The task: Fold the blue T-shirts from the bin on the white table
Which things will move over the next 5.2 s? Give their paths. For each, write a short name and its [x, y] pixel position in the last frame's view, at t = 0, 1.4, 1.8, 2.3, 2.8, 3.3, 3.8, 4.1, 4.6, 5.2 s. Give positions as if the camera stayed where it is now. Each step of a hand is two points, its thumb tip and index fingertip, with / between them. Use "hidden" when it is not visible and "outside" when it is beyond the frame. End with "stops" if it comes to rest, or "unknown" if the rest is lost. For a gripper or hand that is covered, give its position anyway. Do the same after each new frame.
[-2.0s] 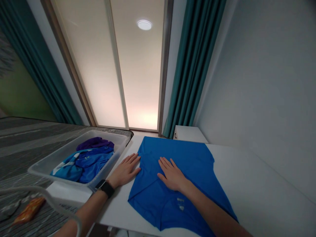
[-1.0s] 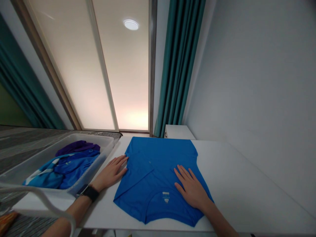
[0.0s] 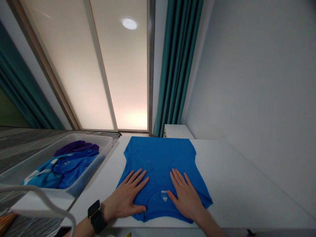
blue T-shirt: [162, 169] [161, 171] [162, 172] [162, 173] [162, 178] [161, 177] [161, 176] [160, 173] stops
left hand: [145, 211]/[151, 178] [142, 185]/[146, 168] [138, 160]/[139, 151] [136, 163]/[136, 153] [134, 169]/[135, 159] unknown
right hand: [167, 191]/[169, 172] [170, 188]/[170, 170] [176, 162]/[178, 153] [178, 163]/[180, 155] [179, 169]/[181, 159] unknown

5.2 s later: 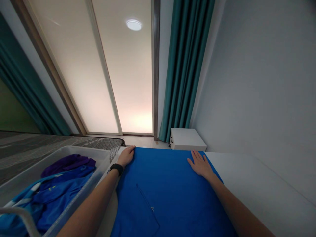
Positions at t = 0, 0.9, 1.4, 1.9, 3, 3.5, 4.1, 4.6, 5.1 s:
left hand: [133, 150]/[136, 147] [137, 146]/[135, 149] [140, 143]/[139, 144] [136, 141]/[135, 142] [139, 145]/[142, 145] [151, 165]/[153, 165] [145, 150]/[144, 152] [159, 162]/[161, 160] [159, 162]/[161, 162]

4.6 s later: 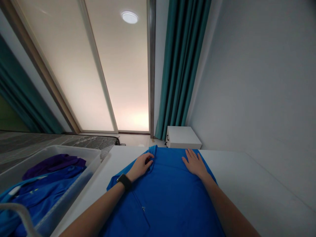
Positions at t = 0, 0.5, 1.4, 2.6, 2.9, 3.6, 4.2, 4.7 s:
blue T-shirt: [165, 196] [166, 196] [166, 193] [164, 195] [164, 189] [163, 187] [163, 189] [163, 191]
left hand: [153, 161]/[154, 159] [152, 161]/[155, 161] [152, 160]/[154, 159] [149, 156]/[150, 153] [133, 133]/[136, 128] [128, 137]/[127, 136] [125, 136]/[123, 139] [128, 141]/[127, 142]
right hand: [183, 157]/[186, 150] [188, 153]/[187, 149] [197, 147]/[195, 149] [192, 155]/[193, 155] [201, 137]/[198, 133] [196, 138]/[197, 138] [203, 135]/[203, 138] [197, 142]/[198, 141]

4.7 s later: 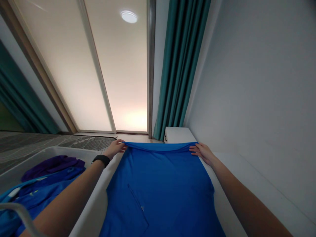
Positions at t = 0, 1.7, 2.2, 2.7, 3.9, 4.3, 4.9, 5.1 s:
blue T-shirt: [161, 192] [160, 200] [161, 200] [160, 201] [160, 201] [162, 201] [160, 199] [161, 197]
left hand: [127, 143]/[125, 144] [120, 159]/[121, 157] [121, 163]/[121, 160] [120, 163]/[121, 163] [119, 166]/[120, 164] [118, 162]/[119, 164] stops
right hand: [194, 144]/[195, 144] [203, 167]/[199, 162] [203, 170]/[200, 165] [206, 170]/[202, 166] [206, 171]/[203, 167] [164, 176]/[159, 175] [119, 174]/[121, 169] [125, 163]/[124, 163]

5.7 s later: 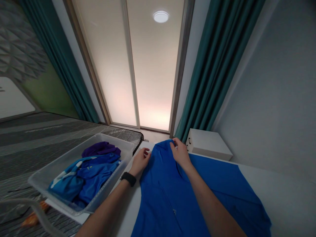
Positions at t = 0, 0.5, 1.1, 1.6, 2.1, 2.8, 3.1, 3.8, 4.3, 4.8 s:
left hand: [151, 153]/[150, 151] [156, 149]/[158, 148] [155, 146]/[156, 148] [155, 145]/[154, 148] [156, 145]/[155, 147] [152, 147]/[152, 150] [150, 152]/[150, 156] [150, 158]/[149, 161] stops
right hand: [171, 142]/[170, 144] [173, 141]/[171, 142] [165, 148]/[163, 148] [152, 168]/[151, 167] [156, 164]/[151, 160] [159, 171]/[156, 167] [157, 169]/[156, 164] [163, 168]/[160, 168] [167, 172]/[167, 168] [168, 169]/[166, 168]

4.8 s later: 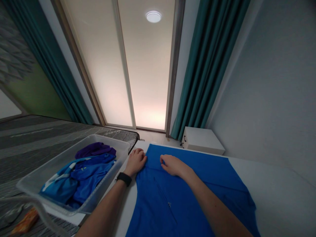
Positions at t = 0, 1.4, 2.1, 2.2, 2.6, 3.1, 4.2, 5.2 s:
left hand: [146, 156]/[145, 159] [144, 152]/[145, 155] [151, 142]/[149, 147] [151, 142]/[150, 146] [150, 142]/[149, 145] [156, 147]/[156, 142] [162, 158]/[160, 149] [162, 157]/[159, 148]
right hand: [163, 165]/[162, 165] [170, 170]/[167, 161] unknown

